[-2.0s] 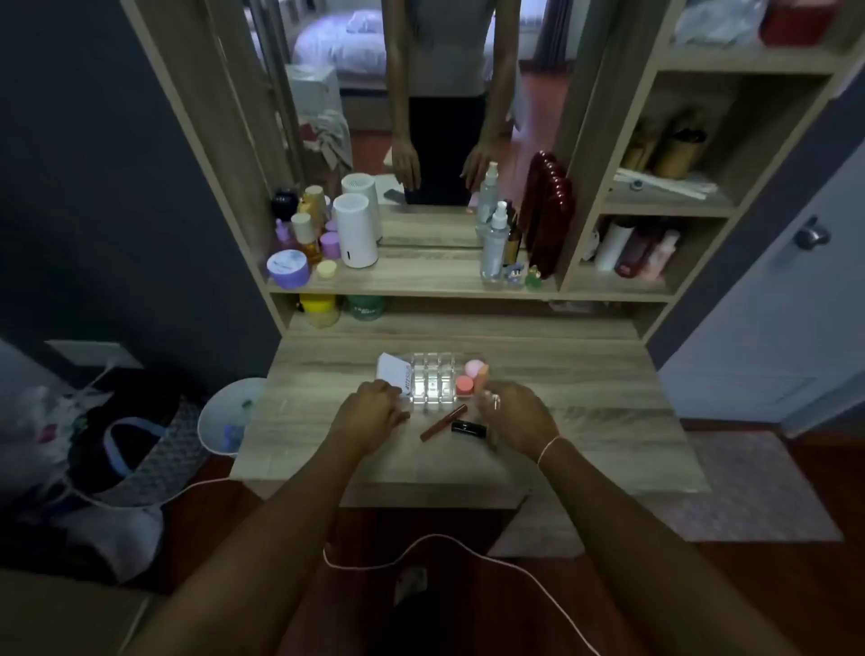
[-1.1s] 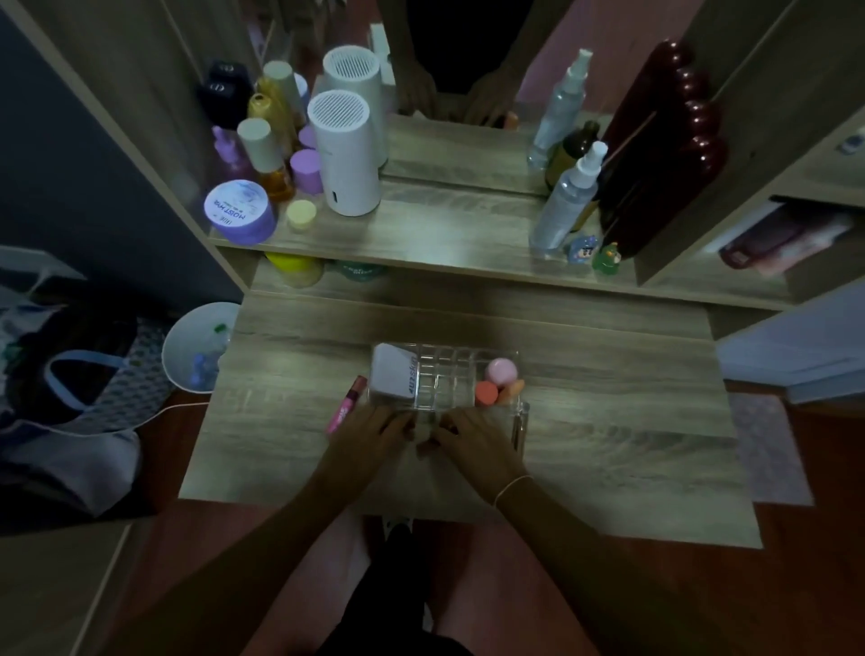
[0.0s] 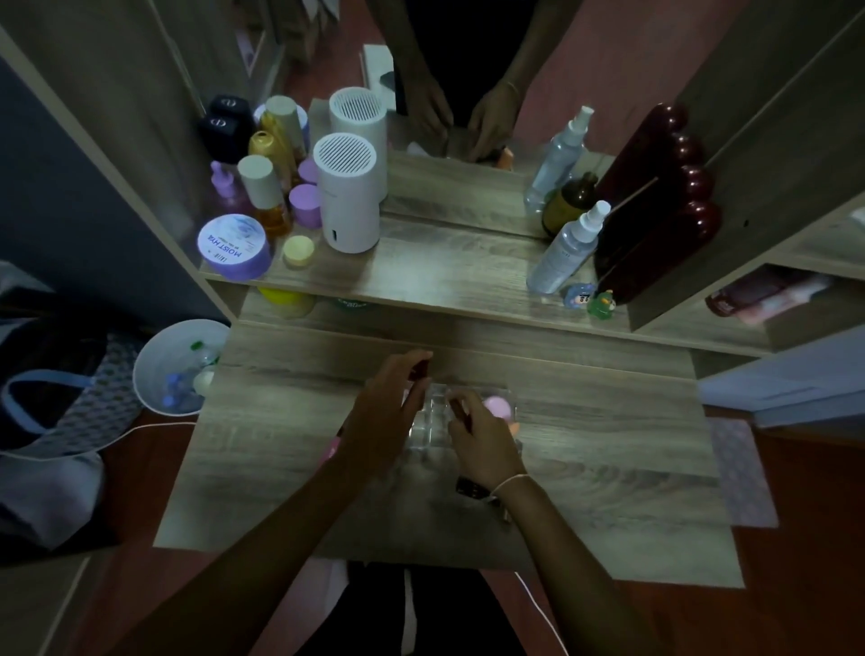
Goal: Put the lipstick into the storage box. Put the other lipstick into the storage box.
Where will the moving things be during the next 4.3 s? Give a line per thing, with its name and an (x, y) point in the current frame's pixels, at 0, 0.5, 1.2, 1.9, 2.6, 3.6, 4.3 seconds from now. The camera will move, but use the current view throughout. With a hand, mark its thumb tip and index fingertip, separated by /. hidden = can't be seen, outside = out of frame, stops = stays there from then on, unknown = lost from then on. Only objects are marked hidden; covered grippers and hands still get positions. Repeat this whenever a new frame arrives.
slim reddish-brown lipstick: (459, 410) (455, 397) (448, 387) (448, 391) stops
pink lip gloss tube: (333, 445) (333, 445) (333, 445) (333, 445) (333, 445) (341, 436) (405, 405)
gold lipstick with silver ornate cap: (515, 488) (515, 488) (515, 488) (515, 488) (515, 488) (523, 500) (519, 404)
left hand: (426, 382)/(428, 353) (425, 383)/(428, 358) (420, 384)/(421, 363) (413, 387)/(407, 355) (446, 452)/(454, 436) (340, 451)/(331, 432) (419, 412)/(417, 403)
right hand: (453, 418)/(446, 397) (449, 402)/(451, 397) (437, 391)/(443, 383) (442, 396)/(451, 372) (559, 441)/(555, 430) (516, 469)/(526, 464) (508, 401)/(526, 391)

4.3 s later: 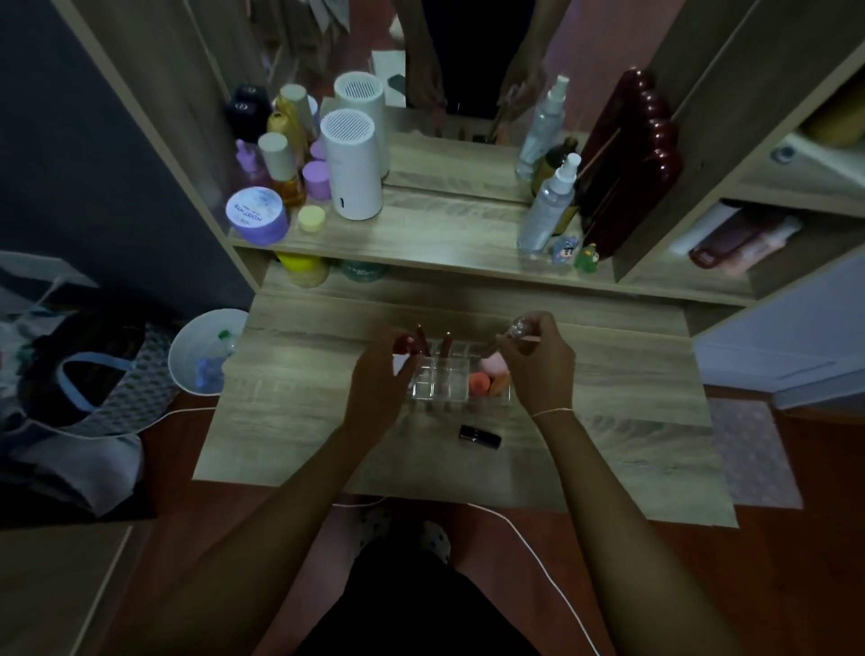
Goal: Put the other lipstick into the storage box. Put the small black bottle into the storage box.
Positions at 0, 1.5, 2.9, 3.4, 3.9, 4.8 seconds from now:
pink lip gloss tube: (406, 346) (421, 364) stops
gold lipstick with silver ornate cap: (506, 338) (463, 346) (459, 339) stops
small black bottle: (480, 437) (480, 437) (460, 374) (449, 363) (443, 368) (440, 360)
left hand: (419, 351)/(416, 344) (423, 364)/(423, 362) (430, 448)/(422, 402) (429, 455)/(422, 404) (427, 456)/(422, 402) (412, 416)/(414, 378)
right hand: (498, 341)/(514, 331) (460, 352)/(466, 335) (462, 384)/(470, 374) (444, 374)/(448, 361) (440, 376)/(444, 363) (459, 375)/(455, 363)

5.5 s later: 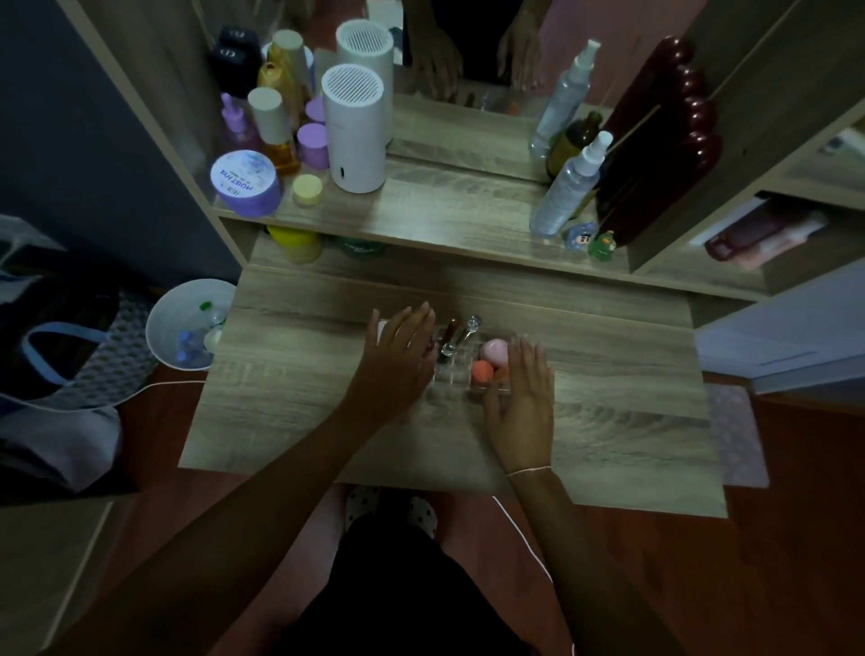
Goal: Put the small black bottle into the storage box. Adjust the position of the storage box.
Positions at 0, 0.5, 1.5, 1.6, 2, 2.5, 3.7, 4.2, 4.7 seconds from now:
clear acrylic storage box: (450, 363) (451, 361) (444, 356) (443, 357) (453, 351) (480, 358) (584, 345) (595, 337) (597, 337)
left hand: (431, 355)/(429, 318) (432, 359)/(433, 322) (398, 415)/(368, 376) (399, 413)/(369, 375) (403, 407)/(378, 366) (421, 418)/(408, 373) (544, 403)/(527, 354) (554, 388)/(535, 345) (553, 389)/(535, 342)
right hand: (495, 375)/(515, 341) (494, 383)/(514, 347) (476, 420)/(509, 385) (475, 420)/(509, 385) (482, 418)/(516, 384) (506, 416)/(543, 390) (619, 391)/(652, 370) (627, 383)/(660, 362) (630, 393)/(666, 371)

